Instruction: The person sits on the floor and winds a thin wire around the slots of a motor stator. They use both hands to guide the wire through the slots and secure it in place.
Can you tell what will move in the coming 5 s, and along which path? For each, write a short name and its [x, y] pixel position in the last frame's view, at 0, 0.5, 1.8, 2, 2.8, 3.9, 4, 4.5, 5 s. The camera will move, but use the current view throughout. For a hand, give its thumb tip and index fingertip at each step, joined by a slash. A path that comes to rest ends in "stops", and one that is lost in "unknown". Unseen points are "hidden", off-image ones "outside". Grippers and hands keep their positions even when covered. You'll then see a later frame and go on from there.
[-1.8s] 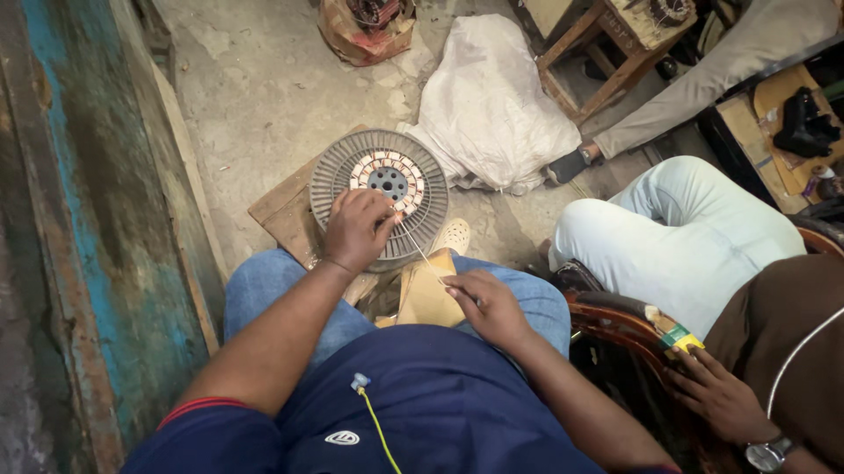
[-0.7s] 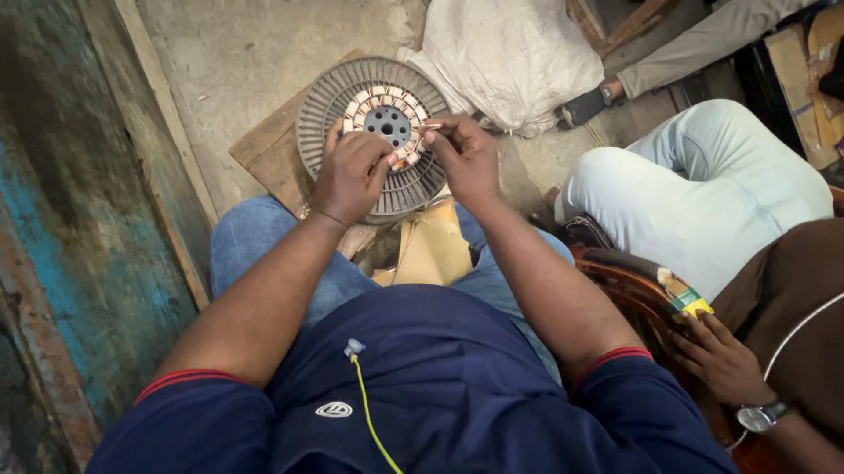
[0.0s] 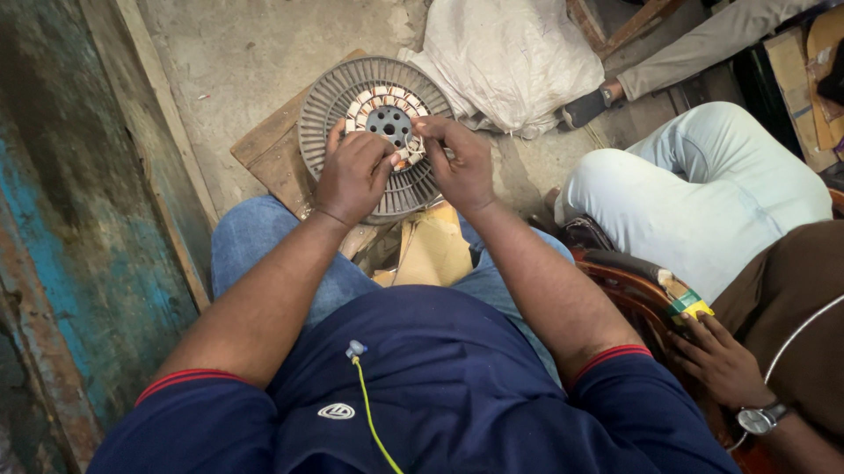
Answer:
thin white wire: [414, 145] [411, 152] [400, 151] [419, 143] [403, 178] [396, 168] [396, 171] [385, 192] [379, 194]
right hand: [429, 134]/[422, 128] [426, 137]/[420, 130] [400, 144]/[399, 132] [421, 157]/[425, 125] [403, 184]/[410, 179] [397, 179]/[403, 175] [397, 186]/[403, 182] [409, 239]/[414, 213] [387, 189]/[397, 182]

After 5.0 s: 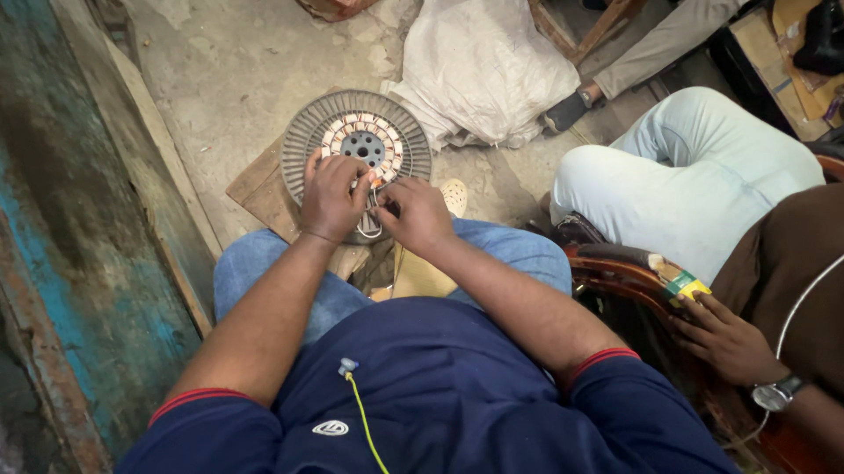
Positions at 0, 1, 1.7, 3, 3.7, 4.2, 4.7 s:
thin white wire: [369, 217] [382, 214] [389, 202] [387, 208] [414, 204] [429, 193] [438, 191]
left hand: [372, 174]/[364, 174] [374, 182]/[364, 175] [371, 182]/[363, 176] [375, 198]/[366, 183] [392, 183]/[382, 176] [400, 179]/[394, 169] [398, 180]/[394, 168]
right hand: [376, 212]/[385, 204] [400, 240]/[384, 234] [409, 229]/[401, 230] [408, 232]/[391, 225] [459, 267]/[450, 248] [486, 239]/[479, 227] [501, 223]/[496, 214]

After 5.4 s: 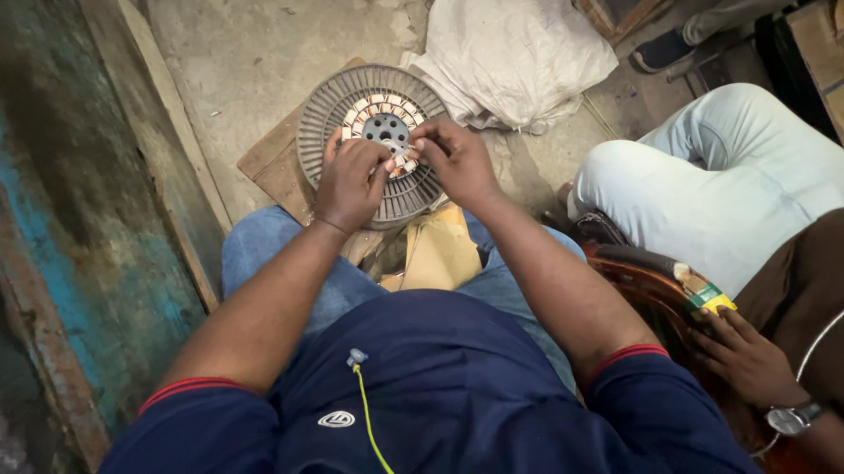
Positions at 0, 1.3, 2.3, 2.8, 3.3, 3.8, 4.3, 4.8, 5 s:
thin white wire: [402, 153] [370, 172] [384, 170] [417, 186] [406, 187] [407, 178] [405, 171] [406, 164] [408, 159]
left hand: [390, 162]/[386, 161] [392, 159]/[386, 158] [388, 159]/[383, 156] [387, 158]/[383, 156] [387, 158]/[383, 156] [391, 148]/[385, 145] [391, 137]/[386, 131] [392, 129]/[387, 118] [393, 124]/[386, 115]
right hand: [418, 141]/[414, 133] [400, 153]/[394, 145] [398, 160]/[395, 150] [402, 195]/[414, 186] [395, 188]/[407, 182] [396, 186]/[406, 179] [392, 186]/[408, 169] [401, 186]/[410, 161] [405, 182]/[418, 155]

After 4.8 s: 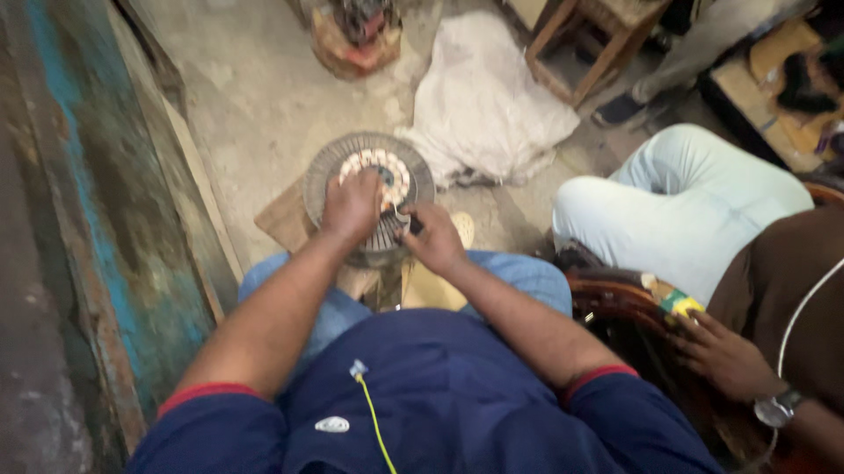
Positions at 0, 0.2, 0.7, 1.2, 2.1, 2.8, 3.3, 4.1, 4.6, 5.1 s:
thin white wire: [398, 215] [400, 210] [398, 208] [396, 217] [402, 232] [394, 221] [388, 220] [391, 218] stops
left hand: [384, 186]/[379, 178] [385, 182]/[378, 176] [386, 180]/[378, 177] [386, 188]/[380, 182] [386, 189]/[379, 185] [387, 188]/[382, 185] [390, 189]/[384, 185] [384, 239]/[385, 211] [383, 224]/[388, 208] [387, 224]/[389, 207]
right hand: [395, 234]/[402, 212] [399, 230]/[408, 206] [382, 221]/[392, 217] [383, 228]/[396, 224] [414, 262]/[423, 260] [420, 245]/[433, 231] [393, 246]/[388, 213] [401, 250]/[391, 217] [396, 248]/[397, 218] [393, 230]/[402, 224]

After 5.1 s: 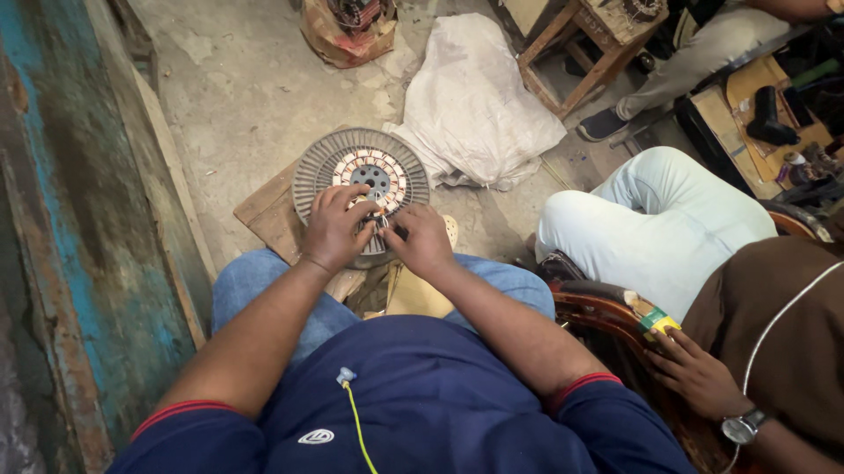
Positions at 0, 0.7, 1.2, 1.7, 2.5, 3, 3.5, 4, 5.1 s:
thin white wire: [384, 221] [379, 245] [403, 223] [403, 227] [405, 237] [401, 233] [405, 228] [427, 222] [425, 223]
left hand: [374, 223]/[378, 206] [374, 226]/[378, 208] [381, 222]/[383, 205] [383, 218]/[386, 203] [393, 213]/[385, 203] [393, 211]/[386, 206] [394, 210]/[385, 205] [402, 201]/[395, 193] [400, 201]/[392, 193]
right hand: [381, 230]/[390, 224] [386, 253]/[385, 250] [398, 219]/[396, 224] [396, 222]/[395, 228] [412, 247]/[415, 238] [413, 259]/[409, 244] [438, 268]/[433, 250] [460, 259]/[457, 247] [463, 252]/[463, 244]

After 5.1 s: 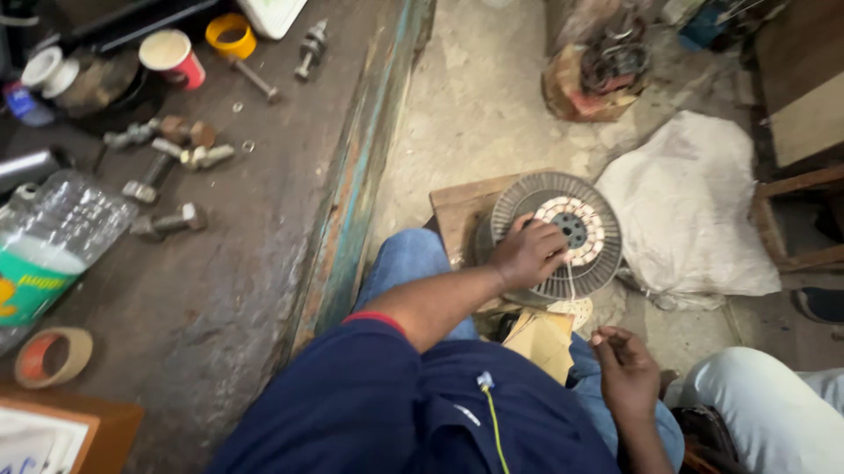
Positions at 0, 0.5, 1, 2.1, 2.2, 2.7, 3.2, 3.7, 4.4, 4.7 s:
thin white wire: [574, 290] [569, 287] [569, 288] [544, 284] [540, 280] [540, 272] [523, 265] [541, 270] [560, 269] [553, 266]
left hand: [569, 258]/[566, 247] [566, 256]/[564, 247] [569, 259]/[564, 251] [535, 276]/[535, 270] stops
right hand: [597, 339]/[601, 331] [581, 345]/[585, 335] [581, 346]/[583, 338] [572, 267]/[577, 264] [566, 262]/[569, 257] [559, 250]/[563, 246] [550, 250]/[547, 244] [547, 251]/[550, 246] [545, 288]/[565, 272] [538, 279]/[554, 267]

